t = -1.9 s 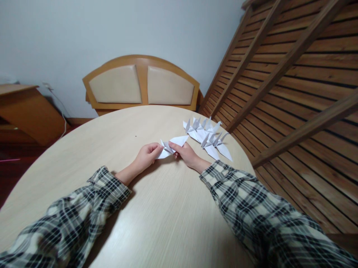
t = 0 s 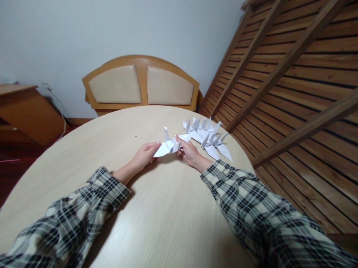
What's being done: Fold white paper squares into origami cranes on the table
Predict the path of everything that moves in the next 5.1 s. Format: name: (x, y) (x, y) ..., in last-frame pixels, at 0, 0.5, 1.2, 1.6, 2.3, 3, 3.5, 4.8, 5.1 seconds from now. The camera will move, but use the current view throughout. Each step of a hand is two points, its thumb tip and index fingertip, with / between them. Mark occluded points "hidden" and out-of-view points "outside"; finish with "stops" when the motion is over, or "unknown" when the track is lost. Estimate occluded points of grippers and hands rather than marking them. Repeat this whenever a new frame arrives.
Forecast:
white paper origami crane: (171, 145) (171, 145) (171, 145) (169, 144) (168, 134) (183, 128) stops
left hand: (162, 144)/(161, 154) (162, 143)/(162, 153) (161, 143)/(161, 153) (160, 142)/(160, 152) (145, 134)/(145, 134) (144, 136)/(146, 134) (146, 137)/(146, 135) (156, 159)/(152, 145) (157, 160)/(153, 148)
right hand: (174, 135)/(177, 143) (174, 135)/(176, 143) (175, 134)/(178, 143) (177, 134)/(179, 144) (182, 132)/(181, 137) (187, 135)/(183, 131) (179, 138)/(188, 124) (163, 158)/(168, 143) (163, 158)/(168, 145)

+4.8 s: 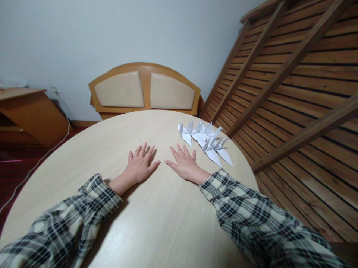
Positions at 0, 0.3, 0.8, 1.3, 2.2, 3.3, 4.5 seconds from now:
white paper origami crane: (186, 133) (186, 133) (186, 133) (186, 133) (186, 133) (156, 146) (158, 156)

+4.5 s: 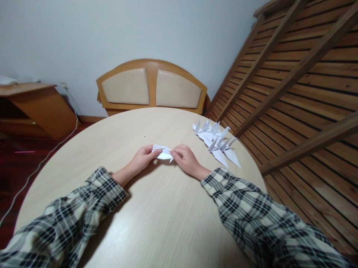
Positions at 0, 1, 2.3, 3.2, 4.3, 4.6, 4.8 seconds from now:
white paper origami crane: (163, 153) (161, 149) (162, 155) (165, 158) (170, 152) (171, 149) (171, 147)
left hand: (163, 152)/(164, 153) (159, 146)/(161, 143) (159, 149)/(160, 144) (165, 162)/(166, 145) (166, 162)/(168, 148) (166, 159)/(165, 143) (163, 153)/(161, 146)
right hand: (170, 151)/(170, 157) (171, 153)/(170, 153) (172, 158)/(166, 153) (170, 157)/(167, 153) (173, 146)/(174, 150) (174, 146)/(175, 150) (175, 144)/(177, 149)

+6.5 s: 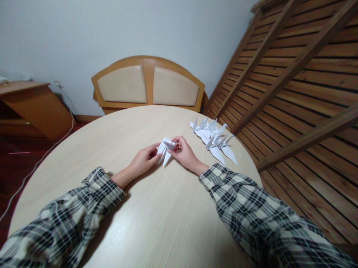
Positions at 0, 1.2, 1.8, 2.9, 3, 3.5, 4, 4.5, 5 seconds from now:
white paper origami crane: (166, 150) (166, 152) (165, 150) (164, 148) (164, 149) (163, 143) (164, 145) (164, 142) (163, 149)
left hand: (162, 154)/(165, 145) (145, 140)/(143, 135) (165, 152)/(161, 151) (161, 154)/(163, 139) (160, 155)/(163, 139) (154, 150)/(158, 143) (155, 153)/(159, 152) (158, 145)/(159, 140) (157, 145)/(158, 151)
right hand: (168, 150)/(172, 142) (170, 154)/(167, 146) (166, 151)/(166, 143) (165, 155)/(165, 150) (164, 158)/(164, 150) (171, 150)/(167, 149) (172, 151)/(169, 142) (172, 145)/(171, 145) (164, 150)/(168, 148)

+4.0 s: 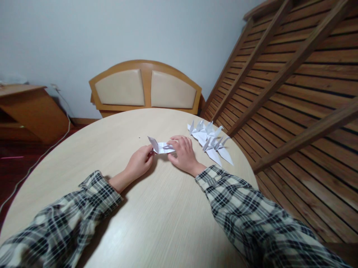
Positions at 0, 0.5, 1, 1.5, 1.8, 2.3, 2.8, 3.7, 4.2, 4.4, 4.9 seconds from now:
white paper origami crane: (161, 147) (161, 145) (160, 152) (160, 152) (162, 154) (164, 159) (164, 159) (165, 150) (161, 141) (162, 140) (161, 144)
left hand: (152, 156)/(156, 155) (155, 148)/(156, 143) (154, 148)/(155, 154) (160, 152)/(160, 153) (159, 151)/(160, 157) (158, 151)/(156, 154) (158, 150)/(156, 153) (156, 143)/(153, 146) (156, 142)/(153, 143) (159, 145)/(152, 145) (155, 146)/(147, 139)
right hand: (169, 153)/(167, 144) (169, 148)/(168, 148) (161, 153)/(165, 151) (162, 150)/(164, 155) (161, 153)/(164, 149) (161, 153)/(163, 156) (165, 148)/(167, 156) (169, 139)/(172, 143) (170, 143)/(171, 142) (166, 146)/(169, 145) (168, 147)/(171, 142)

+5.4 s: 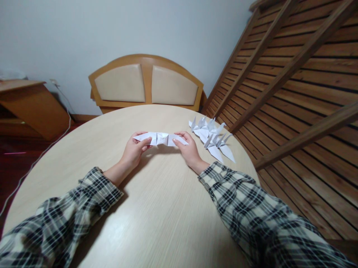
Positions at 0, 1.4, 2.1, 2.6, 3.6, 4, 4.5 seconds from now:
left hand: (152, 138)/(148, 134) (159, 145)/(161, 142) (157, 144)/(158, 137) (161, 145)/(160, 138) (160, 146)/(162, 140) (161, 147)/(162, 142) (156, 143)/(158, 143)
right hand: (173, 139)/(175, 135) (167, 152)/(158, 146) (165, 155)/(156, 151) (170, 147)/(164, 141) (169, 146)/(169, 145) (167, 147)/(166, 145) (168, 150)/(165, 149)

